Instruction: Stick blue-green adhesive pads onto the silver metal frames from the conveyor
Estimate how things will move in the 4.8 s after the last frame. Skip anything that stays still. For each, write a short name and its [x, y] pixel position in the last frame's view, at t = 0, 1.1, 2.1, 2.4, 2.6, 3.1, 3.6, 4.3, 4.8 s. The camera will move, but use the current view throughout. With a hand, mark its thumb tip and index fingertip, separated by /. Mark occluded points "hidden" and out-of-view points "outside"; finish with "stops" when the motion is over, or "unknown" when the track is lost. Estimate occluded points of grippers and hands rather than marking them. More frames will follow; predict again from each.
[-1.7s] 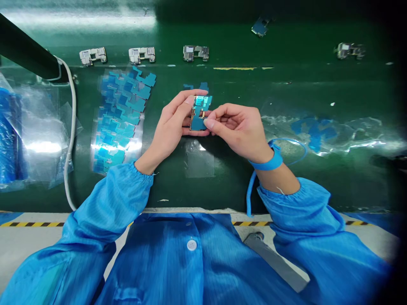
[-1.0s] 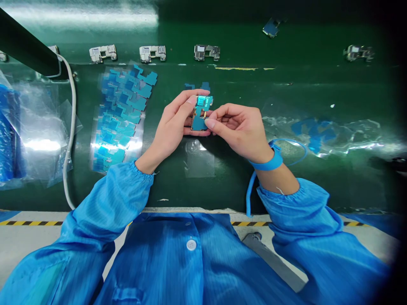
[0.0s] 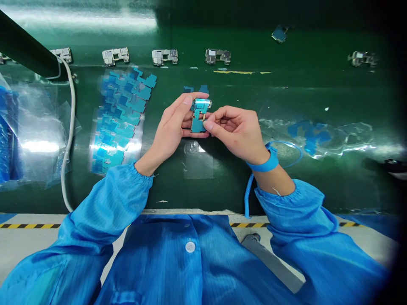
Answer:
silver metal frame: [200, 117] [199, 116] [201, 115] [201, 116] [201, 116] [202, 111] [200, 108] [196, 112] [194, 114]
blue-green adhesive pad: [199, 118] [199, 118] [199, 117] [199, 118] [200, 118] [201, 112] [199, 108] [196, 112] [193, 117]
left hand: [194, 94]/[208, 99] [194, 91]/[207, 98] [209, 109]/[208, 99] [208, 112]/[207, 100] [207, 112]/[207, 99] [210, 106]/[204, 91] [214, 110]/[202, 90] [213, 106]/[202, 96] [211, 100]/[205, 95]
right hand: [200, 125]/[209, 128] [202, 125]/[209, 128] [202, 125]/[209, 129] [203, 124]/[209, 129] [202, 125]/[209, 129] [212, 115]/[213, 122] [207, 121]/[210, 126] [200, 123]/[205, 129] [201, 123]/[204, 131]

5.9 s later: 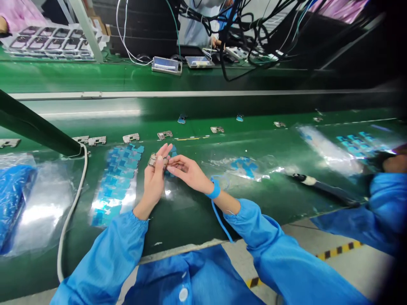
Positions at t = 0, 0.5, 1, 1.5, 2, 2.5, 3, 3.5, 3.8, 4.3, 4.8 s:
silver metal frame: [158, 162] [154, 154] [163, 155] [172, 166] [170, 165] [174, 161] [175, 160] [177, 160] [184, 160] [181, 162] [181, 164]
blue-green adhesive pad: hidden [170, 176] [172, 172] [179, 169] [181, 160] [181, 161] [179, 159] [178, 168] [179, 164] [180, 160] [176, 166]
left hand: [160, 154]/[166, 145] [161, 151]/[164, 150] [168, 154]/[165, 151] [178, 163]/[172, 168] [171, 161]/[171, 156] [180, 163]/[175, 159] [176, 160]/[171, 158] [175, 159]/[168, 152] [181, 165]/[172, 153] [178, 161]/[170, 152] [175, 160]/[174, 157]
right hand: [168, 169]/[169, 164] [175, 176]/[169, 165] [177, 176]/[170, 175] [179, 170]/[182, 164] [185, 163]/[188, 166] [184, 166]/[185, 162] [183, 163]/[186, 165] [181, 175]/[183, 174] [180, 170]/[183, 170] [183, 165]/[186, 167] [181, 171]/[185, 173]

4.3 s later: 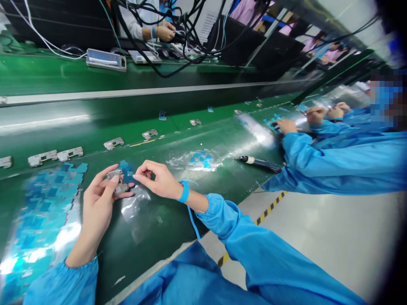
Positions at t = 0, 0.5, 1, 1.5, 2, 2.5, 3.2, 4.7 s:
silver metal frame: [118, 181] [113, 185] [106, 189] [104, 191] [103, 192] [102, 193] [104, 192] [104, 189]
blue-green adhesive pad: [128, 173] [121, 183] [119, 184] [115, 187] [112, 189] [112, 189] stops
left hand: [123, 176]/[117, 166] [119, 176]/[123, 170] [116, 174]/[127, 169] [115, 174]/[126, 169] [115, 175]/[127, 169] [111, 174]/[127, 169] [121, 177]/[128, 169] [129, 191]/[123, 166]
right hand: [131, 178]/[138, 179] [129, 187]/[136, 187] [130, 188]/[139, 189] [128, 187]/[138, 189] [127, 188]/[138, 188] [128, 187]/[139, 188] [128, 189]/[140, 188] [133, 180]/[138, 187]

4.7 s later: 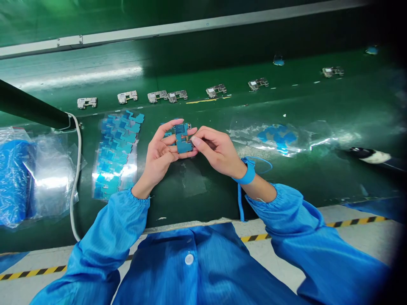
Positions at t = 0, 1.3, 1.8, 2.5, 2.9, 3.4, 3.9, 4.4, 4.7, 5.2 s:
silver metal frame: [184, 138] [182, 140] [176, 122] [225, 82] stops
silver metal frame: [178, 96] [178, 96] [178, 96] [195, 82] [158, 123] [152, 126] [159, 128] [162, 134] [166, 136] [171, 138]
blue-green adhesive pad: [182, 139] [181, 141] [177, 123] [225, 84] stops
blue-green adhesive pad: hidden hidden hidden hidden [164, 153] [164, 153] [168, 157] [185, 129] [181, 135] [185, 131]
left hand: [186, 151]/[181, 122] [184, 137]/[182, 126] [177, 132]/[167, 118] [169, 132]/[168, 125] [167, 128]/[174, 115] [155, 117]/[158, 121] [164, 121]/[166, 126] [172, 128]/[166, 126] [188, 143]/[176, 121] [178, 134]/[172, 125]
right hand: [191, 140]/[192, 150] [188, 145]/[190, 152] [186, 121]/[193, 129] [190, 87]/[193, 84] [166, 123]/[172, 121] [181, 147]/[175, 138] [183, 156]/[186, 160] [191, 132]/[195, 131] [186, 139]/[190, 138] [192, 137]/[198, 141]

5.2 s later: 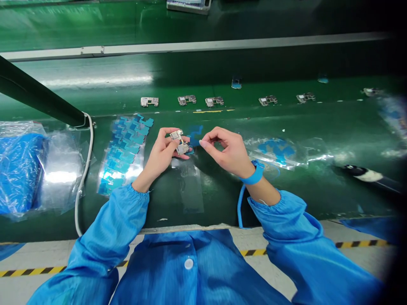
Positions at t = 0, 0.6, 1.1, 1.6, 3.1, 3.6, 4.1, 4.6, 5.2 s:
silver metal frame: [180, 142] [189, 145] [190, 144] [191, 142] [192, 142] [191, 142] [187, 144] [186, 142] [185, 140]
blue-green adhesive pad: [196, 136] [187, 145] [188, 145] [189, 144] [191, 144] [189, 144] [186, 145] [185, 143] [184, 140]
left hand: [186, 139]/[181, 131] [183, 133]/[192, 132] [183, 133]/[191, 133] [184, 133]/[191, 133] [181, 131]/[194, 133] [184, 133]/[194, 132] [193, 141]/[194, 133] [191, 141]/[192, 130] [196, 154]/[191, 127]
right hand: [199, 143]/[204, 147] [190, 153]/[196, 155] [190, 156]/[196, 155] [191, 155]/[196, 155] [191, 156]/[197, 156] [191, 157]/[198, 156] [189, 156]/[198, 156] [194, 151]/[198, 154] [194, 152]/[198, 152]

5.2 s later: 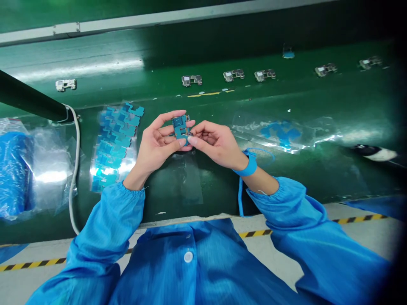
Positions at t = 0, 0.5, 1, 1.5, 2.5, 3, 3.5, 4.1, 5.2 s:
silver metal frame: [182, 130] [183, 133] [190, 127] [175, 73] stops
silver metal frame: [192, 80] [192, 80] [192, 80] [204, 80] [148, 125] [147, 117] [159, 126] [162, 132] [178, 136]
blue-green adhesive pad: [181, 130] [182, 133] [189, 127] [175, 73] stops
blue-green adhesive pad: hidden hidden hidden [171, 143] [171, 143] [175, 139] [179, 152] [182, 130] [177, 135]
clear plastic backing sheet: [190, 178] [190, 178] [190, 178] [190, 178] [190, 178] [195, 175] [202, 182] stops
left hand: [189, 143]/[183, 113] [185, 134]/[184, 116] [182, 125]/[183, 117] [145, 118]/[145, 107] [154, 116]/[159, 111] [157, 112]/[161, 110] [171, 118]/[172, 118] [187, 129]/[178, 136] [179, 124]/[185, 120]
right hand: [187, 141]/[192, 141] [185, 143]/[193, 146] [180, 139]/[187, 138] [198, 88]/[201, 78] [180, 143]/[175, 131] [182, 141]/[185, 142] [183, 152]/[193, 148] [189, 134]/[192, 135] [184, 144]/[191, 144]

